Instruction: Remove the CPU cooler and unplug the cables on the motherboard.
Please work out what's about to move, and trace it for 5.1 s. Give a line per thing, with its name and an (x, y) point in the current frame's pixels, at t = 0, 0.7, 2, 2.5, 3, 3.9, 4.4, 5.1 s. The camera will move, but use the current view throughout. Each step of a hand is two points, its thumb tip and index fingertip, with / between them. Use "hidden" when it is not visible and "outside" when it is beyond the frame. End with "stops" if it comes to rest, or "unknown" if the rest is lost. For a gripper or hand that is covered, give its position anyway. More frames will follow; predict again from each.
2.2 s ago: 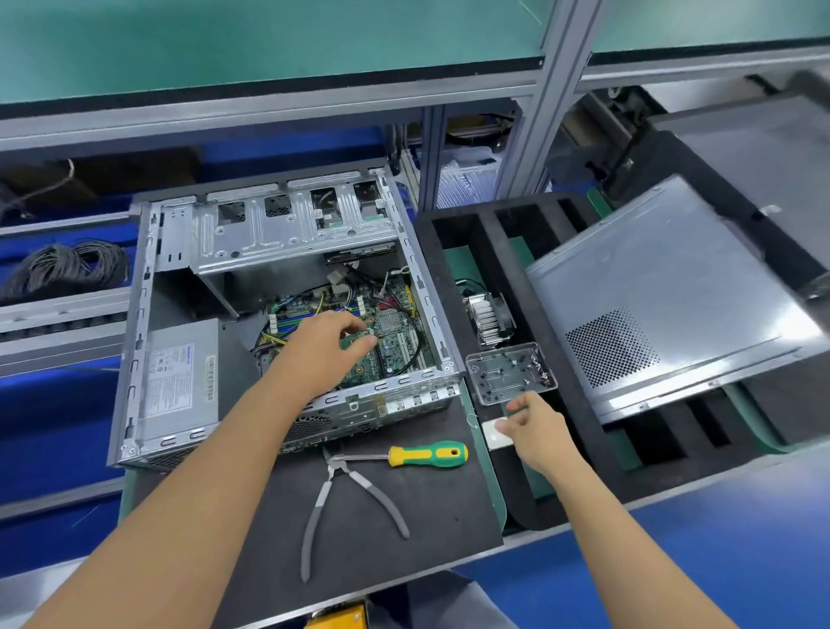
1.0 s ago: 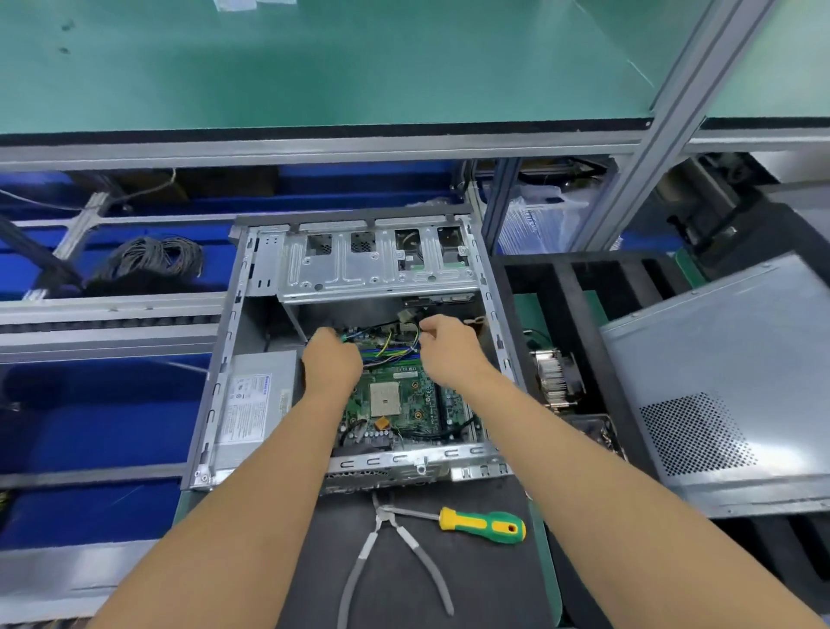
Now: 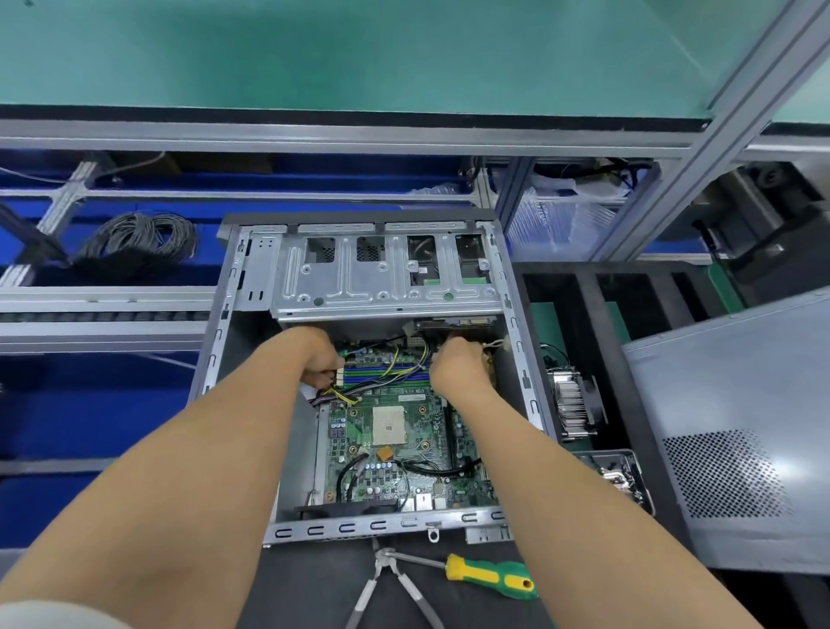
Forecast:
green RAM stick: (386, 377) (386, 377) (386, 377) (388, 377) (400, 361) (629, 533) (568, 515) (548, 540)
left hand: (340, 363)/(329, 379) (326, 369)/(332, 372) (345, 360)/(337, 359) (349, 362)/(339, 360) (352, 349)/(341, 338) (471, 402)/(472, 419) (461, 408)/(461, 418) (461, 411)/(460, 418)
right hand: (441, 357)/(443, 358) (447, 366)/(443, 361) (438, 366)/(432, 351) (437, 354)/(431, 356) (454, 348)/(449, 341) (670, 519)/(664, 517) (607, 557)/(604, 548) (566, 532)/(567, 549)

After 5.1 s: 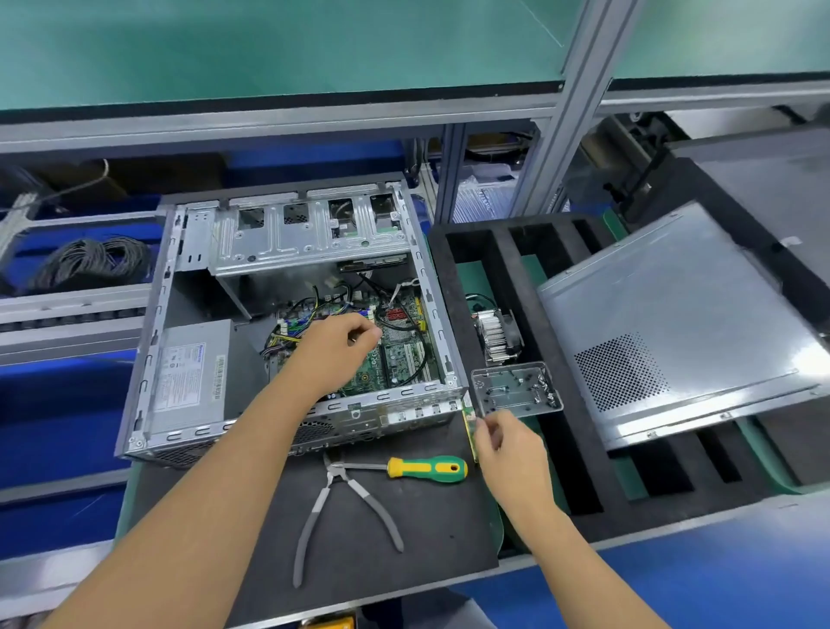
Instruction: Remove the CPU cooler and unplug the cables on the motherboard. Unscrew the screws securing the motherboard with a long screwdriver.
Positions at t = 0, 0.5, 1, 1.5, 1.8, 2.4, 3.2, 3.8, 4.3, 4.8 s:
long orange and black screwdriver: hidden hidden hidden outside outside outside (335, 534) (472, 366) (428, 282) (401, 221)
left hand: (377, 327)/(379, 336) (352, 333)/(358, 341) (293, 435)/(288, 409) (250, 580)/(254, 565) outside outside (196, 593)/outside (361, 374)/(331, 403) (289, 305)/(298, 300) (267, 264)/(250, 282)
right hand: (479, 419)/(481, 433) (362, 334)/(364, 336) (314, 428)/(317, 429) (261, 576)/(260, 573) outside outside (423, 464)/(414, 446) (555, 317)/(554, 323) (516, 245)/(521, 257) (477, 190)/(484, 202)

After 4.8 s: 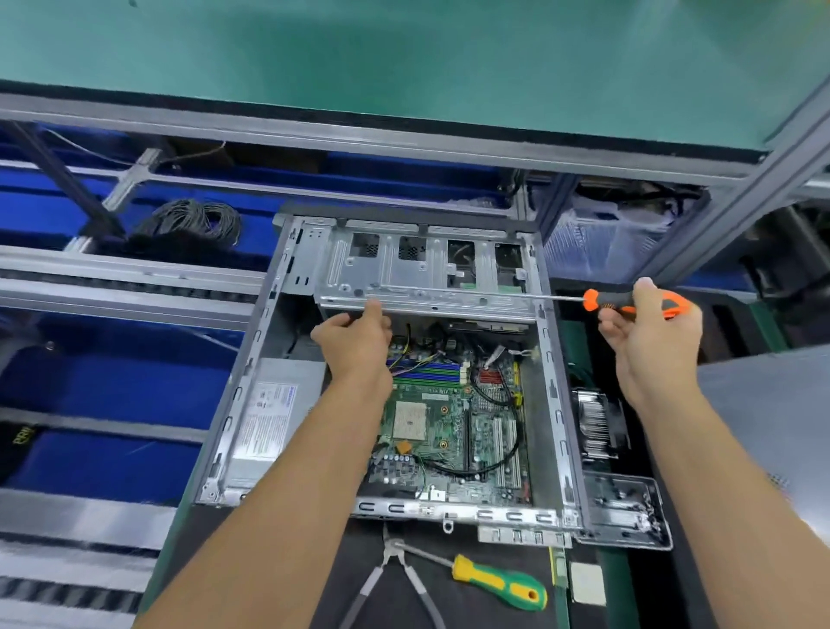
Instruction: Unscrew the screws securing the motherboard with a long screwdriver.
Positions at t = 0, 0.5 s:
long orange and black screwdriver: (545, 297) (536, 259)
left hand: (376, 304)/(353, 316) (367, 300)/(368, 296)
right hand: (645, 277)/(647, 290) (640, 209)/(659, 221)

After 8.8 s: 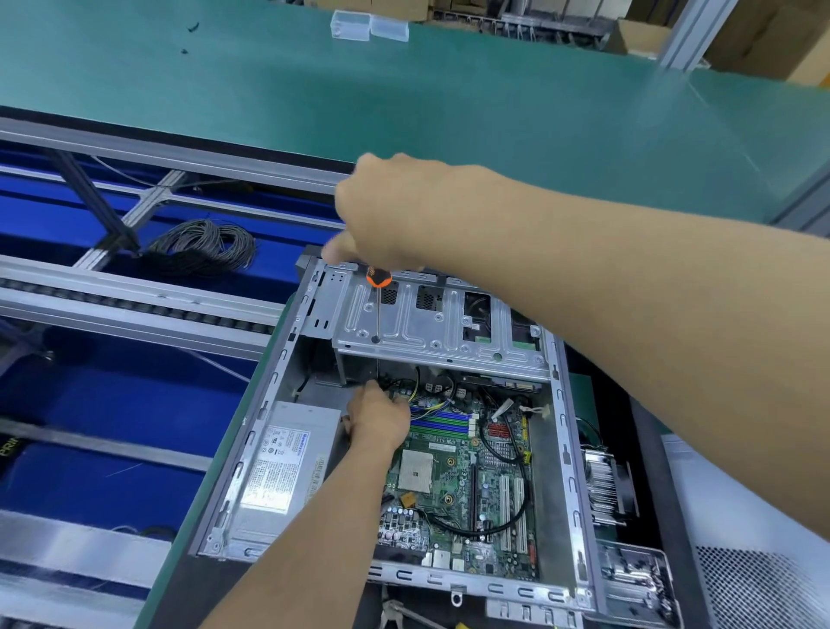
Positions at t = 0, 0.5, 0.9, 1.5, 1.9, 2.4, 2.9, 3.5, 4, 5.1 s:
long orange and black screwdriver: hidden hidden hidden hidden (503, 336) (490, 326) (473, 336) (388, 418) (361, 448) hidden
left hand: (397, 395)/(377, 391) (375, 375)/(377, 383) unknown

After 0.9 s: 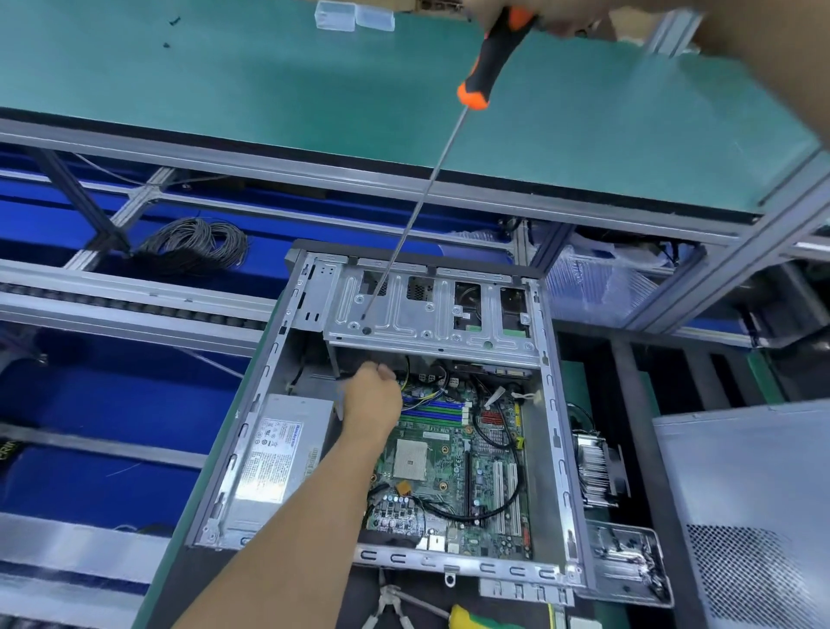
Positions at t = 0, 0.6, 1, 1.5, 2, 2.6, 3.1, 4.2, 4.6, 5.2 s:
long orange and black screwdriver: hidden hidden (489, 322) (476, 312) (460, 323) (378, 406) (351, 436) hidden hidden (333, 445)

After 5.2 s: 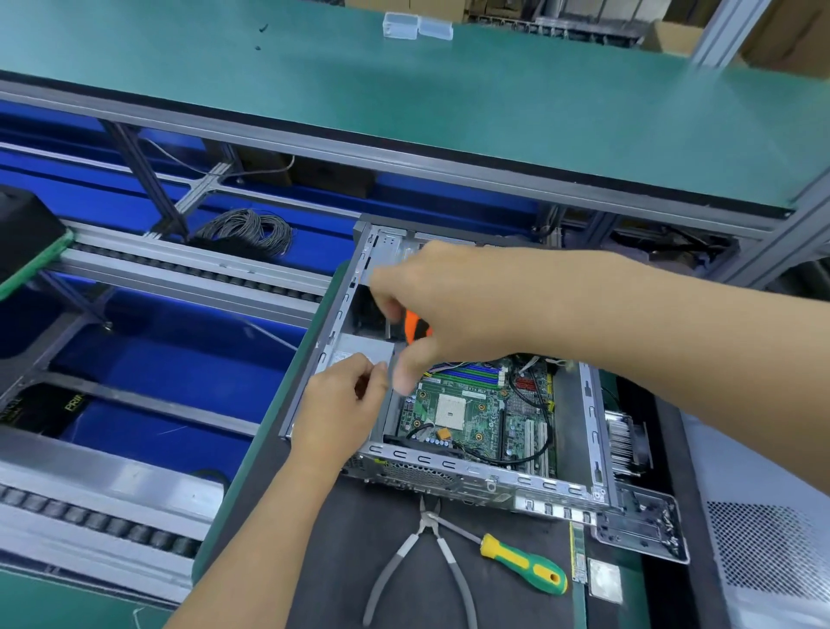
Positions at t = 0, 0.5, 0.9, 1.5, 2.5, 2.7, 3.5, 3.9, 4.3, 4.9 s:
long orange and black screwdriver: (415, 342) (404, 369) (401, 361) (399, 369) (418, 361) (423, 360) (412, 357) (407, 354) (413, 356) (428, 358)
right hand: (383, 311)/(391, 294) (358, 323)/(411, 295) (380, 337)/(395, 304) (383, 346)/(380, 320) (401, 350)/(401, 304) (387, 314)/(410, 289) (384, 334)/(409, 292) (390, 327)/(377, 298) (398, 343)/(401, 309) (410, 323)/(424, 297)

